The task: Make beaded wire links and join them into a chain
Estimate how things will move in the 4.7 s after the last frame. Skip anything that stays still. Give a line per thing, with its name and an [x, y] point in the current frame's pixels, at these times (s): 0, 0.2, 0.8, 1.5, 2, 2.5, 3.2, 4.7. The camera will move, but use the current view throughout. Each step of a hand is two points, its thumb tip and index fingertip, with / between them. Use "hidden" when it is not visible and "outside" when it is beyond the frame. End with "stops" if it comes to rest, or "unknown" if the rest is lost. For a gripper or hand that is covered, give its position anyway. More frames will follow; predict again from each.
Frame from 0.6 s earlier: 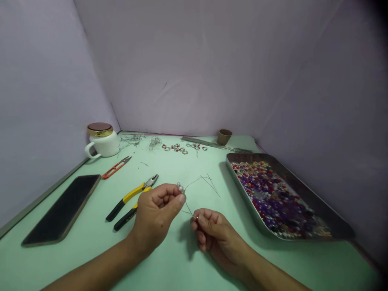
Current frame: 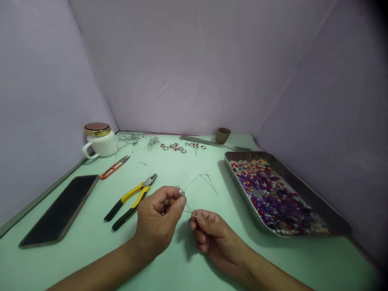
thin wire with beaded links: [183, 193] [183, 194] [183, 194] [184, 196] [187, 201] [188, 204] [184, 204] [138, 158]
left hand: [182, 199]/[182, 200] [182, 199]/[182, 199] [183, 201]/[183, 201] [182, 203]/[184, 204] [184, 207]/[186, 209] [185, 210]/[186, 212] [184, 201]/[173, 211] [137, 156]/[124, 162]
right hand: [195, 213]/[193, 225] [196, 213]/[193, 224] [196, 213]/[193, 223] [195, 211]/[193, 224] [195, 211]/[194, 221] [195, 211]/[194, 222] [210, 205]/[198, 206] [181, 173]/[178, 175]

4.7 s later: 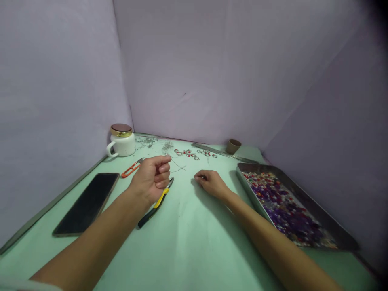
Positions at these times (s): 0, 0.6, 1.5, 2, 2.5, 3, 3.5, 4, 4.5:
thin wire with beaded links: [172, 161] [179, 170] [179, 171] [185, 181] [196, 185] [197, 187] [200, 187] [202, 190] [203, 193]
small bead: hidden hidden hidden [213, 202] [208, 210] [208, 212] [209, 210] stops
left hand: [172, 159]/[160, 164] [180, 169]/[171, 173] [180, 171]/[172, 175] [187, 181]/[179, 185] [198, 187]/[193, 190] [199, 189]/[195, 192] [202, 192]/[198, 194] [204, 199]/[202, 197] [203, 200]/[204, 200]
right hand: [198, 178]/[194, 180] [195, 181]/[193, 182] [197, 179]/[195, 182] [211, 199]/[208, 201] [209, 210]/[206, 209] [209, 214]/[205, 209] [210, 209]/[205, 207] stops

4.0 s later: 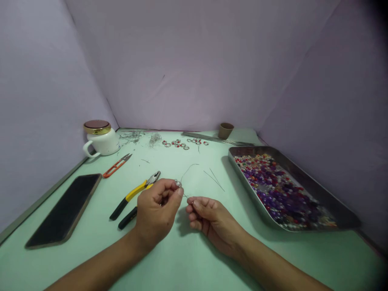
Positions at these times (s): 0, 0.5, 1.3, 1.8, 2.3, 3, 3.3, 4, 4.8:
thin wire with beaded links: [179, 184] [182, 187] [179, 184] [179, 189] [189, 203] [196, 204] [198, 205] [193, 206] [187, 267]
left hand: [182, 194]/[180, 192] [182, 195]/[182, 195] [181, 189]/[178, 191] [179, 189]/[173, 196] [187, 202]/[178, 206] [197, 203]/[192, 209] [200, 208]/[195, 212] [194, 207]/[192, 211] [184, 260]/[185, 258]
right hand: [193, 201]/[188, 201] [193, 202]/[188, 202] [192, 200]/[189, 201] [201, 191]/[191, 200] [201, 211]/[195, 196] [197, 207]/[197, 201] [199, 207]/[199, 211] [199, 216]/[192, 215] [188, 261]/[192, 268]

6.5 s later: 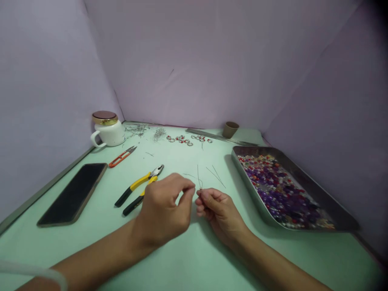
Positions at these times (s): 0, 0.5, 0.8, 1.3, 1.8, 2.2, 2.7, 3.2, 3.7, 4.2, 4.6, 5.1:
thin wire with beaded links: [199, 191] [199, 194] [198, 194] [198, 196] [198, 195] [191, 210] [186, 225] [196, 198] [196, 198] [198, 197] [199, 197] [200, 194]
left hand: [192, 189]/[195, 191] [197, 198]/[197, 210] [194, 193]/[196, 199] [193, 196]/[191, 206] [181, 173]/[182, 172] [186, 189]/[180, 198] [192, 188]/[179, 195] [170, 159]/[173, 159] [193, 194]/[194, 196] [198, 195]/[194, 199] [199, 196]/[196, 197] [200, 198]/[200, 201]
right hand: [201, 192]/[199, 195] [199, 196]/[197, 201] [199, 196]/[197, 199] [200, 198]/[198, 202] [198, 198]/[197, 202] [193, 213]/[192, 218] [189, 231]/[191, 235] [196, 200]/[196, 206] [196, 203]/[196, 206] [197, 201]/[196, 205] [197, 201]/[196, 206] [199, 198]/[198, 203]

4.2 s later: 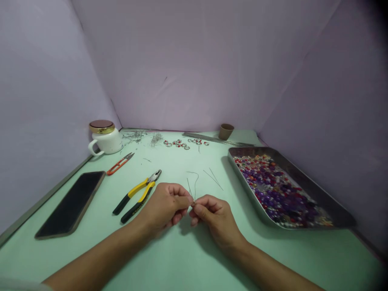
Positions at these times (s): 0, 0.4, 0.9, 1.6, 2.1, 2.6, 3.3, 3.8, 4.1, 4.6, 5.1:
thin wire with beaded links: [193, 201] [194, 201] [195, 198] [193, 200] [193, 201] [190, 208] [182, 238] [186, 215] [192, 204] stops
left hand: [193, 199]/[190, 204] [194, 200]/[191, 201] [196, 202]/[195, 205] [192, 203]/[194, 208] [192, 204]/[188, 209] [176, 199]/[175, 206] [191, 211]/[187, 211] [187, 203]/[188, 206] [183, 197]/[180, 203] [185, 200]/[176, 206] [191, 205]/[192, 203]
right hand: [192, 205]/[192, 209] [193, 205]/[192, 210] [194, 202]/[194, 207] [192, 202]/[187, 198] [194, 204]/[191, 205] [190, 212]/[190, 219] [182, 252]/[184, 255] [186, 220]/[189, 229] [192, 207]/[191, 211] [195, 205]/[193, 206] [191, 205]/[191, 210]

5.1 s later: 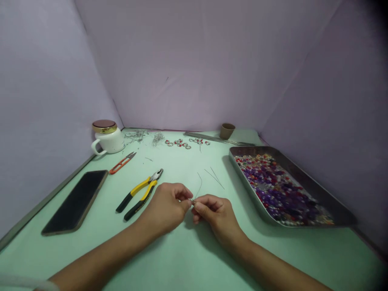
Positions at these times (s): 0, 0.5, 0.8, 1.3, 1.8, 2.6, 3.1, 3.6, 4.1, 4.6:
thin wire with beaded links: [193, 201] [193, 203] [190, 206] [191, 204] [196, 201] [191, 214] [193, 204] [201, 199] [198, 194] [192, 201]
left hand: [192, 203]/[193, 201] [189, 206]/[192, 210] [187, 208]/[189, 213] [187, 206]/[189, 208] [192, 205]/[187, 205] [192, 210]/[188, 213] [185, 189]/[191, 182] [199, 203]/[202, 213] [190, 191]/[187, 197] [188, 191]/[187, 199]
right hand: [193, 203]/[193, 207] [192, 206]/[191, 210] [191, 209]/[190, 211] [191, 208]/[190, 211] [196, 201]/[197, 206] [192, 218]/[192, 225] [194, 207]/[193, 210] [193, 208]/[194, 218] [201, 195]/[198, 197] [192, 203]/[192, 209]

